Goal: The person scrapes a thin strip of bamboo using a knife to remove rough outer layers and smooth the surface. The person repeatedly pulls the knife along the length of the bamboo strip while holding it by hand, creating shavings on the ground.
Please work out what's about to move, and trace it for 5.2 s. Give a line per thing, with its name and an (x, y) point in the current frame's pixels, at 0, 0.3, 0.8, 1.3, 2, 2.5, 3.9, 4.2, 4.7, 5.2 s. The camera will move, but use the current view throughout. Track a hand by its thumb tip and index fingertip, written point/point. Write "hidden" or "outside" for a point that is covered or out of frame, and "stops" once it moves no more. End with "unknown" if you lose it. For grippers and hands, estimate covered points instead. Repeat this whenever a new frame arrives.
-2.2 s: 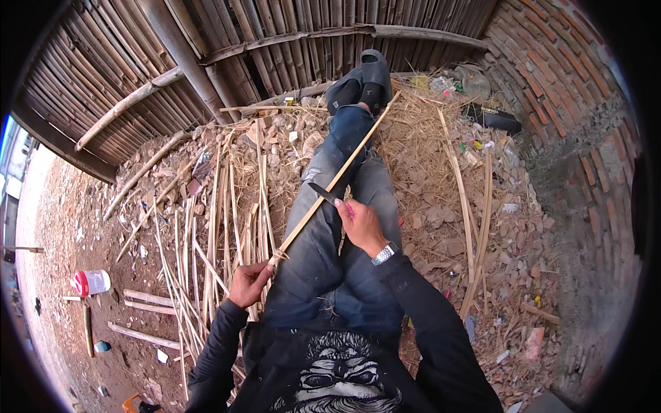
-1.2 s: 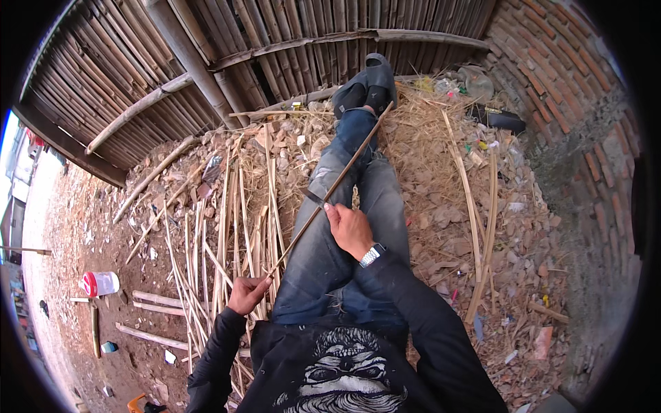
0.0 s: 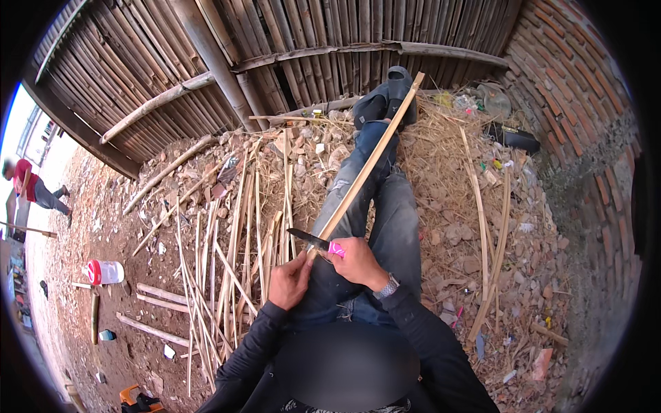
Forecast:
thin bamboo strip: (364, 173) (326, 157) (355, 199) (333, 216) (343, 209) (359, 190) (364, 178) stops
knife with pink handle: (324, 245) (347, 239) (400, 184) (412, 175) (375, 220) (396, 224) (354, 234) (347, 245) (354, 219) (335, 228)
left hand: (310, 263)/(304, 256) (289, 251)/(287, 247) (292, 276)/(288, 267) (254, 294)/(251, 283) (264, 286)/(262, 278) (282, 271)/(280, 258) (311, 254)/(305, 247) (316, 245)/(310, 240) (320, 249)/(313, 242) (322, 249)/(314, 243)
right hand: (321, 251)/(335, 256) (337, 252)/(343, 256) (403, 187)/(406, 197) (413, 176)/(417, 190) (379, 221)/(386, 234) (399, 223)/(401, 236) (359, 234)/(367, 248) (352, 244)/(360, 257) (347, 225)/(356, 235) (329, 240)/(341, 244)

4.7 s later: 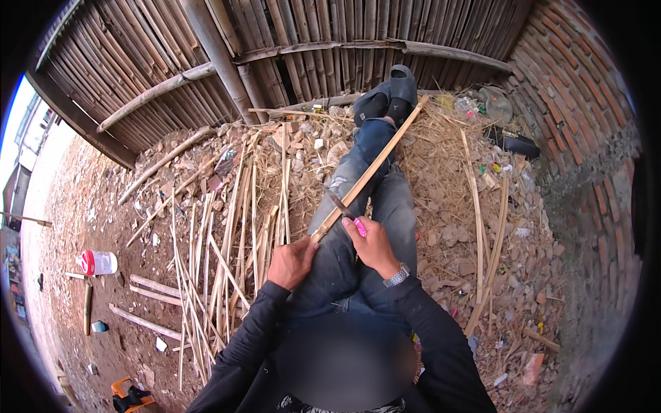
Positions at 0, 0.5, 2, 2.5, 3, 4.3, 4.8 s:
thin bamboo strip: (362, 182) (362, 180) (363, 192) (380, 159) (374, 147) (357, 190) (356, 191)
knife with pink handle: (351, 217) (332, 225) (325, 250) (365, 191) (365, 174) (454, 116) (451, 120)
left hand: (316, 246)/(309, 238) (317, 246)/(310, 239) (308, 264)/(303, 257) (324, 222)/(317, 213) (316, 223)/(309, 215) (274, 261)/(271, 250) (271, 261)/(269, 249)
right hand: (344, 223)/(353, 233) (326, 237)/(337, 242) (323, 257)/(343, 259) (360, 197)/(379, 208) (362, 177)/(382, 190) (446, 121)/(452, 130) (454, 117)/(454, 129)

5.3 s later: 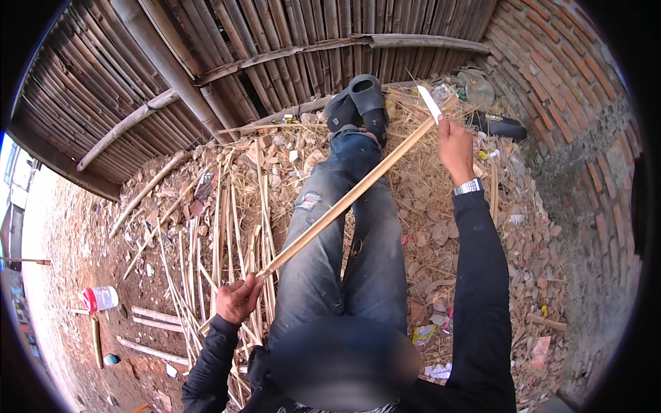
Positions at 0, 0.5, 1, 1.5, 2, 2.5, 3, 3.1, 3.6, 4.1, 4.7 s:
thin bamboo strip: (338, 209) (336, 212) (346, 202) (353, 187) (352, 181) (350, 181) (348, 181) (348, 180) (360, 181) (360, 185) (359, 195)
knife with pink handle: (438, 117) (395, 159) (381, 181) (363, 202) (367, 186) (346, 198) (337, 200) (327, 215) (367, 178) (362, 186) (362, 193)
left hand: (259, 284)/(255, 275) (266, 283)/(263, 273) (291, 266)/(285, 255) (305, 250)/(299, 240) (307, 244)/(298, 233) (308, 243)/(300, 235) (310, 242)/(302, 239) (310, 243)/(302, 238) (304, 249)/(295, 238) (296, 214)/(300, 219) (282, 262)/(275, 260)
right hand: (441, 116)/(441, 130) (396, 158)/(398, 170) (381, 183)/(383, 196) (367, 203)/(371, 220) (370, 187)/(373, 205) (350, 198)/(354, 217) (343, 204)/(349, 221) (334, 216)/(343, 231) (346, 183)/(352, 197) (343, 191)/(347, 202) (348, 199)/(355, 207)

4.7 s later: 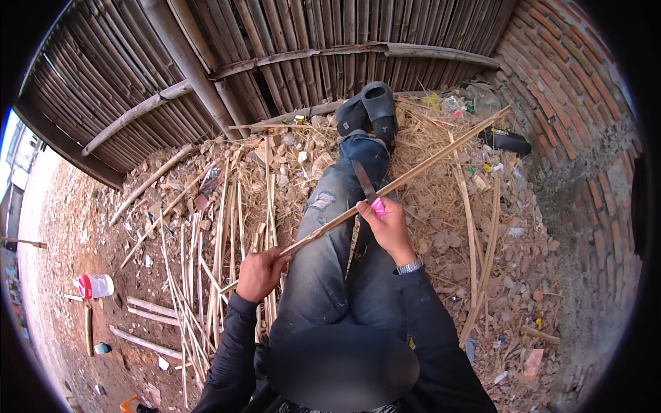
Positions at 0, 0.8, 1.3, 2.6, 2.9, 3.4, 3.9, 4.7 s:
thin bamboo strip: (369, 199) (352, 195) (347, 197) (331, 219) (340, 214) (327, 211) (328, 211) (333, 207)
knife with pink handle: (373, 197) (335, 221) (333, 215) (384, 188) (331, 250) (370, 194) (394, 181) (403, 151)
left hand: (288, 260)/(281, 258) (284, 263)/(274, 270) (289, 259)/(284, 262) (264, 291)/(258, 293) (252, 297)/(248, 300) (234, 306)/(232, 307) (235, 308)/(233, 311) (245, 303)/(243, 309)
right hand: (359, 202)/(364, 211) (342, 226)/(352, 238) (337, 220)/(347, 234) (374, 197)/(384, 212) (336, 242)/(354, 245) (373, 201)/(387, 210) (387, 195)/(401, 199) (378, 153)/(399, 165)

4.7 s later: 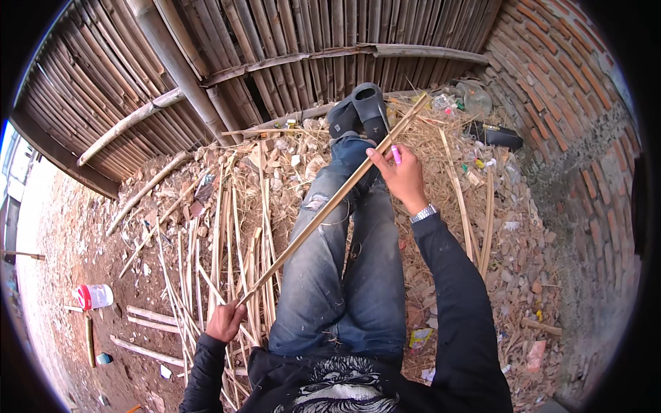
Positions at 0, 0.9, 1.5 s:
knife with pink handle: (395, 150) (361, 184) (402, 141)
left hand: (244, 306)/(242, 313) (249, 297)/(244, 300) (245, 299)/(241, 299)
right hand: (370, 153)/(391, 164) (365, 185)/(371, 201) (407, 145)/(405, 159)

